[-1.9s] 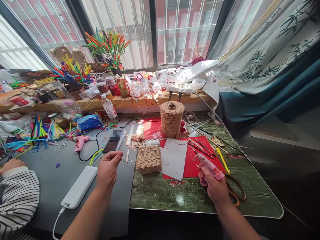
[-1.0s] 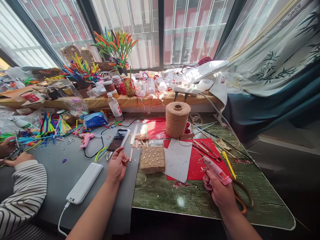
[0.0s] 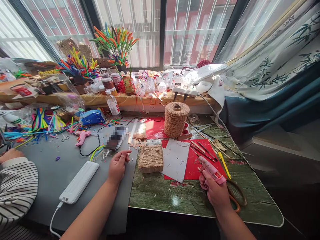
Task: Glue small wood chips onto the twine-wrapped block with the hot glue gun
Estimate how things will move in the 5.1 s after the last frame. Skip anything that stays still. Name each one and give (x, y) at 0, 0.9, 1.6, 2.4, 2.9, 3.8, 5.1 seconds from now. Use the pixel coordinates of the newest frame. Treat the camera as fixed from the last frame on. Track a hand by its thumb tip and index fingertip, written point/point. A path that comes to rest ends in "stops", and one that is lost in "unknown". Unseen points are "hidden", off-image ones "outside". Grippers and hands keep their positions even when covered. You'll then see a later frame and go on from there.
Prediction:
twine-wrapped wooden block: (150, 159) (150, 158) (150, 160) (132, 149) (126, 143) (141, 152) (166, 161)
pink hot glue gun: (211, 171) (211, 170) (211, 171) (212, 171) (211, 171) hidden (232, 169)
left hand: (126, 153)/(130, 151) (144, 169)/(143, 156) (146, 174)/(137, 150) (120, 156)/(119, 145) (113, 148)/(124, 141) (133, 160)/(139, 147) (160, 169)/(164, 157)

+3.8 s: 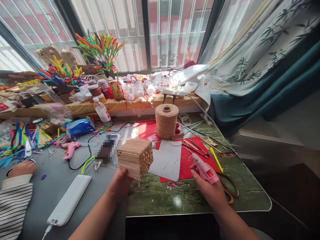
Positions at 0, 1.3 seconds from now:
twine-wrapped wooden block: (135, 158) (161, 164)
left hand: (126, 167)/(132, 153) (154, 173)/(158, 160)

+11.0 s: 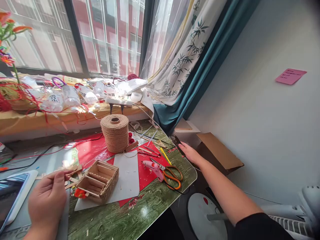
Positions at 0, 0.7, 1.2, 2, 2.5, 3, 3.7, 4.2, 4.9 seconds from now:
twine-wrapped wooden block: (98, 182) (98, 182) (98, 182) (98, 180) (93, 174) (85, 172) (68, 183) (60, 179) (61, 179)
pink hot glue gun: (154, 169) (154, 169) (154, 169) (169, 160) (182, 159) (169, 165) (145, 176) stops
black smartphone: (178, 145) (146, 126) (148, 128) stops
right hand: (179, 145)/(176, 143) (146, 129)/(150, 126) (164, 171)/(163, 164) (165, 161)/(162, 160) (175, 165)/(175, 166) unknown

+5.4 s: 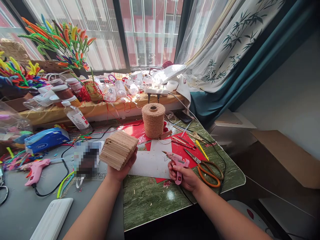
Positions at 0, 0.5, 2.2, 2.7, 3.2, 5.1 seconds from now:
twine-wrapped wooden block: (118, 150) (141, 157) (132, 156) (141, 160) (148, 166) (149, 168)
pink hot glue gun: (178, 161) (190, 164) (187, 160) (178, 161) (190, 156) (186, 160)
flat wooden craft stick: hidden (112, 169) (112, 169) (112, 169) (112, 169) (111, 155)
left hand: (117, 147)/(125, 141) (125, 149)/(132, 146) (122, 145)/(130, 143) (132, 149)/(139, 147) (138, 150)/(145, 152) (114, 159)/(110, 162)
right hand: (173, 167)/(173, 167) (181, 169)/(179, 167) (181, 163)/(180, 163) (168, 167)/(167, 161) (178, 160)/(179, 157) (182, 163)/(183, 164)

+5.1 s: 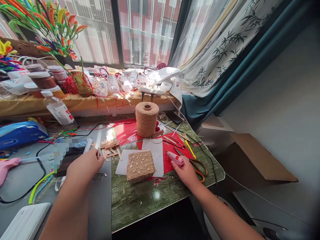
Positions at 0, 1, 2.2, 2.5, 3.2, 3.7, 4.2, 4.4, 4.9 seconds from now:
orange-handled scissors: (198, 169) (201, 169) (195, 209) (191, 210) (191, 208) (189, 209) (184, 209) stops
flat wooden craft stick: (99, 154) (103, 139) (164, 183) (164, 181) (168, 185) (168, 185) (162, 189) stops
left hand: (102, 157)/(98, 161) (105, 144)/(110, 145) (164, 187)/(163, 194) (164, 184)/(162, 193) (164, 182)/(163, 192) (166, 182)/(163, 192) (159, 186)/(158, 197) stops
right hand: (172, 161)/(173, 162) (202, 173)/(202, 166) (185, 230)/(179, 212) (191, 234)/(177, 212) (193, 228)/(183, 215) (188, 227)/(181, 216) (188, 229)/(178, 218) (185, 230)/(177, 219) (184, 229)/(177, 218)

